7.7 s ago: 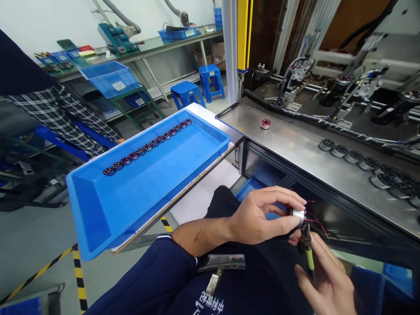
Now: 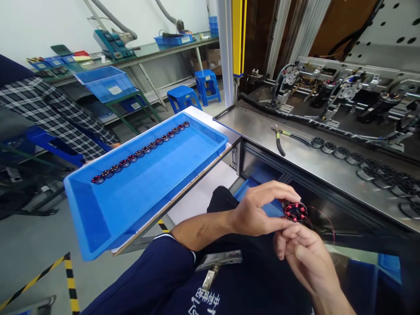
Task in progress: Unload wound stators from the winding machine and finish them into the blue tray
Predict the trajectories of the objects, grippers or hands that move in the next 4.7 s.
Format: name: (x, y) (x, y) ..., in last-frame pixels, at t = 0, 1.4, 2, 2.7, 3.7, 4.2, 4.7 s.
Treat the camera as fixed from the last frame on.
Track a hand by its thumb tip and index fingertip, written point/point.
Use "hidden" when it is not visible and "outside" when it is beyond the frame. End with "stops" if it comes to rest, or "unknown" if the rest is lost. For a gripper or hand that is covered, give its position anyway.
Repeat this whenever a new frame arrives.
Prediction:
wound stator with red coils: (295, 212) (289, 207) (289, 211) (287, 214) (288, 214) (291, 218) (290, 217)
left hand: (302, 226)/(301, 205) (298, 226)/(302, 197) (297, 227)/(299, 202) (297, 228)/(295, 203) (299, 232)/(299, 204) (301, 235)/(302, 208) (295, 230)/(300, 210)
right hand: (294, 245)/(285, 240) (289, 229)/(292, 245) (298, 221)/(299, 225) (303, 215)/(299, 217) (300, 226)/(303, 228) (306, 226)/(308, 228) (303, 225)/(306, 223)

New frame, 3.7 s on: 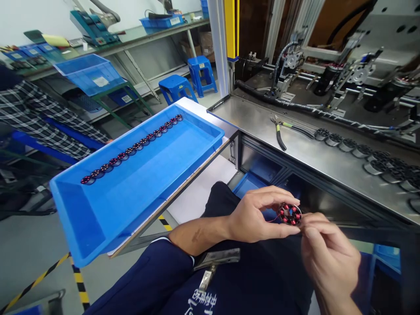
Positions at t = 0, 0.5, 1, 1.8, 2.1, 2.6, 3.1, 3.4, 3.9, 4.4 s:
wound stator with red coils: (289, 214) (293, 219) (291, 218) (300, 232) (297, 227) (305, 228) (311, 222) (310, 214) (310, 225) (315, 225)
left hand: (302, 239)/(303, 207) (304, 241)/(305, 211) (298, 237)/(304, 213) (310, 261)/(313, 233) (310, 263)/(311, 226) (322, 253)/(312, 221) (311, 240)/(321, 221) (304, 223)/(323, 209) (304, 222)/(306, 213) (320, 266)/(310, 217)
right hand: (302, 229)/(306, 231) (309, 229)/(312, 231) (306, 229)/(310, 227) (305, 248)/(305, 236) (305, 238)/(303, 243) (316, 237)/(315, 242) (324, 225)/(322, 231) (323, 223)/(322, 226) (322, 231)/(319, 237) (331, 228)/(326, 236)

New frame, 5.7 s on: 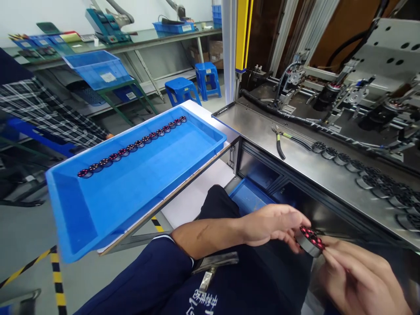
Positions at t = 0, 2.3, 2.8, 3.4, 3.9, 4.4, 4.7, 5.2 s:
wound stator with red coils: (310, 242) (308, 243) (304, 233) (313, 225) (308, 211) (308, 217) (324, 247) (315, 235)
left hand: (297, 218)/(312, 232) (307, 223)/(318, 258) (304, 205)/(309, 243) (318, 254)/(316, 209) (313, 235)/(309, 207) (307, 240)/(309, 214) (311, 281)/(328, 223) (328, 269)/(327, 227)

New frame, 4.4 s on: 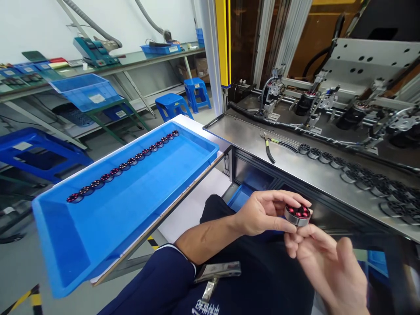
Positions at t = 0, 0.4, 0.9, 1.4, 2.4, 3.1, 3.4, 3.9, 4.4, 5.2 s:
wound stator with red coils: (297, 214) (314, 240) (306, 230) (303, 230) (280, 216) (246, 191) (254, 194) (280, 204) (282, 211) (281, 215)
green and black handled cutting pliers: (270, 144) (270, 144) (270, 144) (270, 144) (270, 144) (273, 144) (306, 169) (290, 238) (293, 238) (290, 236)
left hand: (298, 236)/(298, 211) (305, 273)/(315, 217) (320, 260)/(316, 221) (313, 265)/(313, 225) (286, 235)/(289, 211) (253, 203)/(252, 185) (261, 208)/(260, 188) (288, 220)/(284, 198) (292, 229)/(289, 205) (286, 214)/(286, 209)
right hand: (338, 238)/(296, 232) (324, 248)/(299, 226) (305, 244)/(321, 229) (321, 246)/(322, 251) unknown

